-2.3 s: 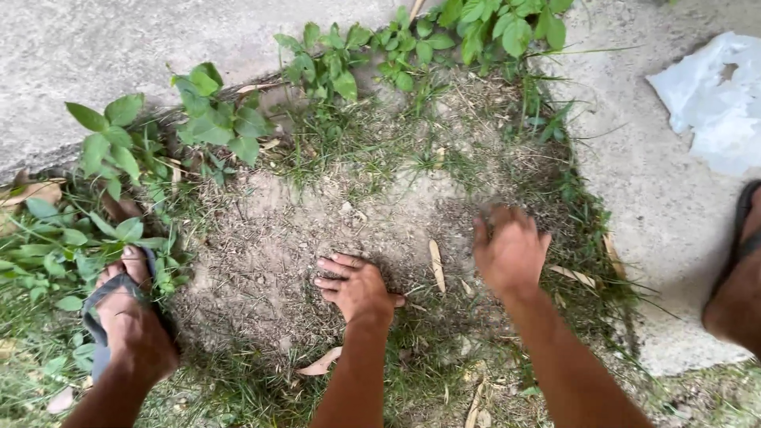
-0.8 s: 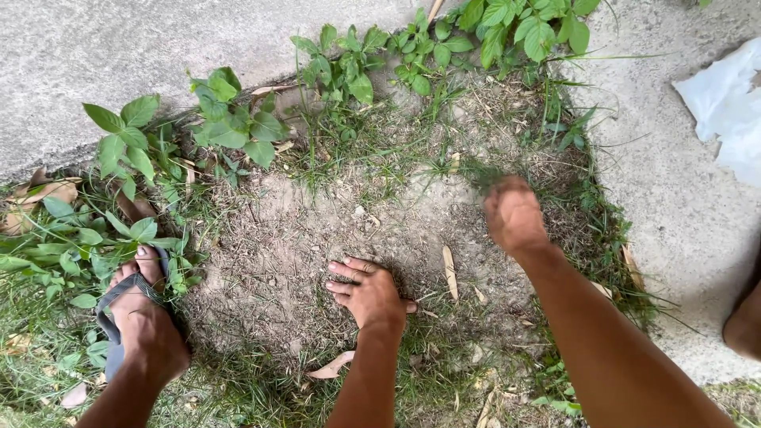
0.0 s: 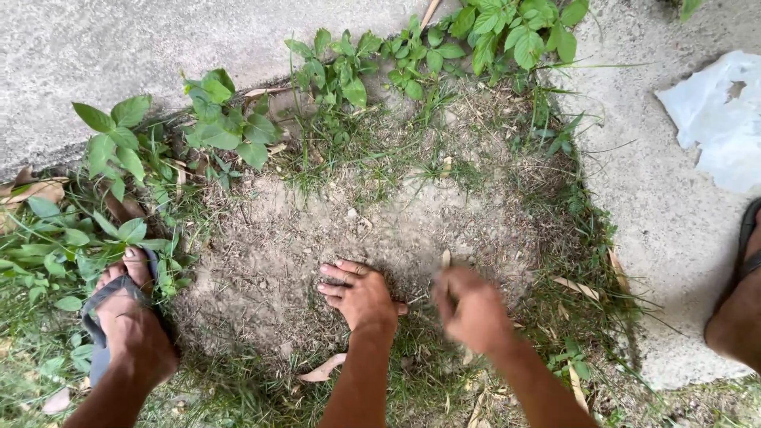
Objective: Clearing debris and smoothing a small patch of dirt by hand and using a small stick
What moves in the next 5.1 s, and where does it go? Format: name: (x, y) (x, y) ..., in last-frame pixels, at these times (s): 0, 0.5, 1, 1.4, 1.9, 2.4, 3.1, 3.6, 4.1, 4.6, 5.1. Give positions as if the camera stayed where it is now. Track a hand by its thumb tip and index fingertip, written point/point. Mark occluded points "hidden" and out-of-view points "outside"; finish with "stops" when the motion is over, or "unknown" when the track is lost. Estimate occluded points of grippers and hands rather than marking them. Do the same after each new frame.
left hand: (405, 309)/(336, 259) (406, 306)/(336, 258) (406, 304)/(338, 257) (405, 305)/(338, 257) (393, 283)/(358, 224) (393, 230)/(385, 190) (397, 239)/(388, 191) (393, 238)/(388, 193) (389, 235)/(377, 187) (384, 192)/(379, 182) (373, 191)/(371, 184)
right hand: (438, 285)/(436, 278) (464, 191)/(474, 182) (468, 183)/(477, 183) (471, 187)/(479, 182) (469, 187)/(476, 181) (468, 197)/(473, 191) (437, 258)/(428, 244) (440, 193)/(449, 176) (407, 250)/(434, 180) stops

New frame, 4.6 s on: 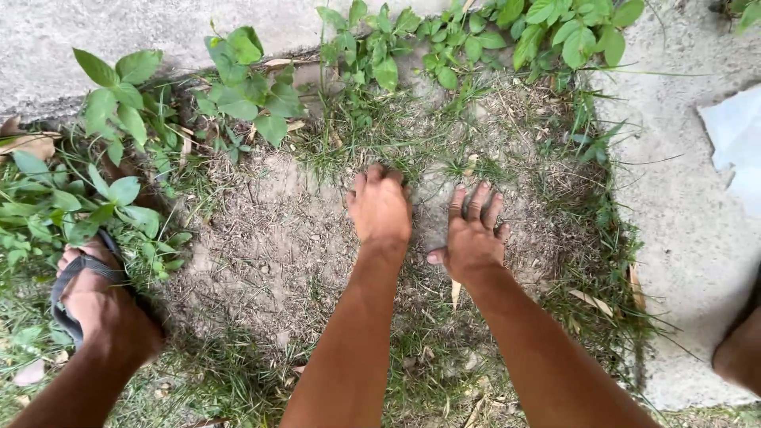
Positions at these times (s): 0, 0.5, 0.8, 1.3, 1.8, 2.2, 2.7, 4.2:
left hand: (407, 191)/(401, 178) (391, 187)/(390, 179) (388, 188)/(385, 174) (399, 192)/(385, 171) (393, 232)/(385, 206) (404, 279)/(408, 276) (403, 203)/(399, 198) (370, 197)/(371, 186)

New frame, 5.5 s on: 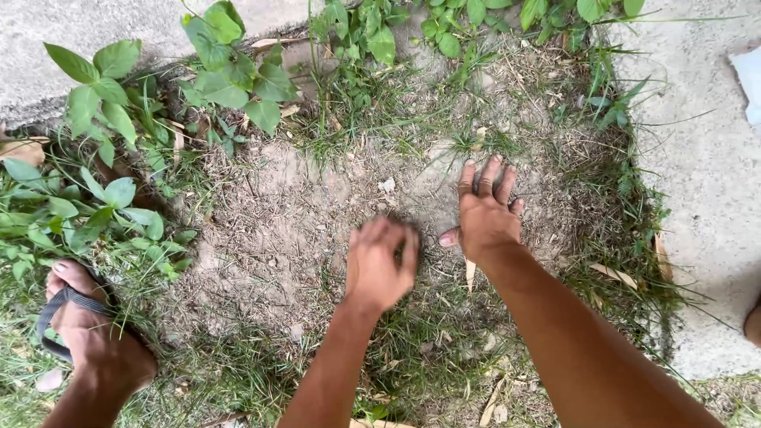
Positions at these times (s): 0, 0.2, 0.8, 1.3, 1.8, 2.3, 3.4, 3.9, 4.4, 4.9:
left hand: (407, 253)/(410, 250) (404, 171)/(394, 164) (400, 148)/(390, 151) (390, 159)/(384, 151) (398, 181)/(391, 181) (398, 186)/(392, 182) (410, 158)/(388, 135) (387, 153)/(383, 146) (406, 154)/(392, 141) (386, 142)/(392, 136)

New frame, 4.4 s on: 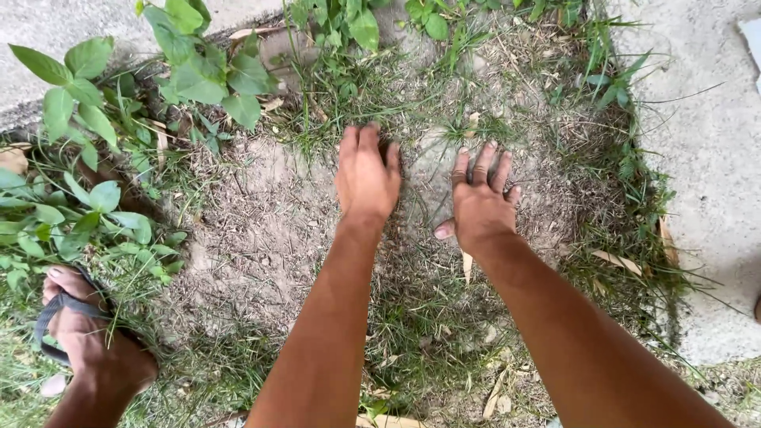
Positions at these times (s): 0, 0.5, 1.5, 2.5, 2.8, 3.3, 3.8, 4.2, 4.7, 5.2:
left hand: (392, 145)/(377, 131) (372, 133)/(378, 126) (396, 205)/(397, 198) (385, 157)/(387, 134) (409, 199)/(392, 216) (406, 160)/(409, 134) (399, 139)/(404, 129) (400, 162)/(396, 133) (388, 200)/(384, 204) (404, 179)/(394, 168)

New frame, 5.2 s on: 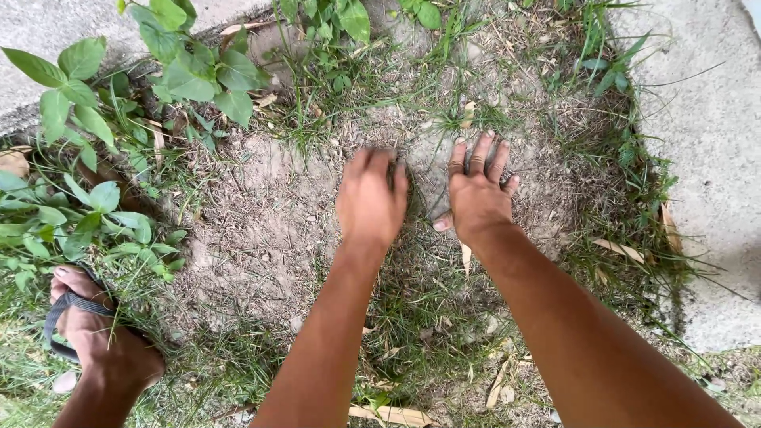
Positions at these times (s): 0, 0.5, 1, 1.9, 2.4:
tuft of green grass: (398, 100) (398, 100) (394, 101) (421, 225) (408, 307)
left hand: (401, 168)/(392, 157) (400, 140)/(400, 135) (401, 136)/(398, 124) (423, 269)/(418, 268) (388, 250)/(320, 180)

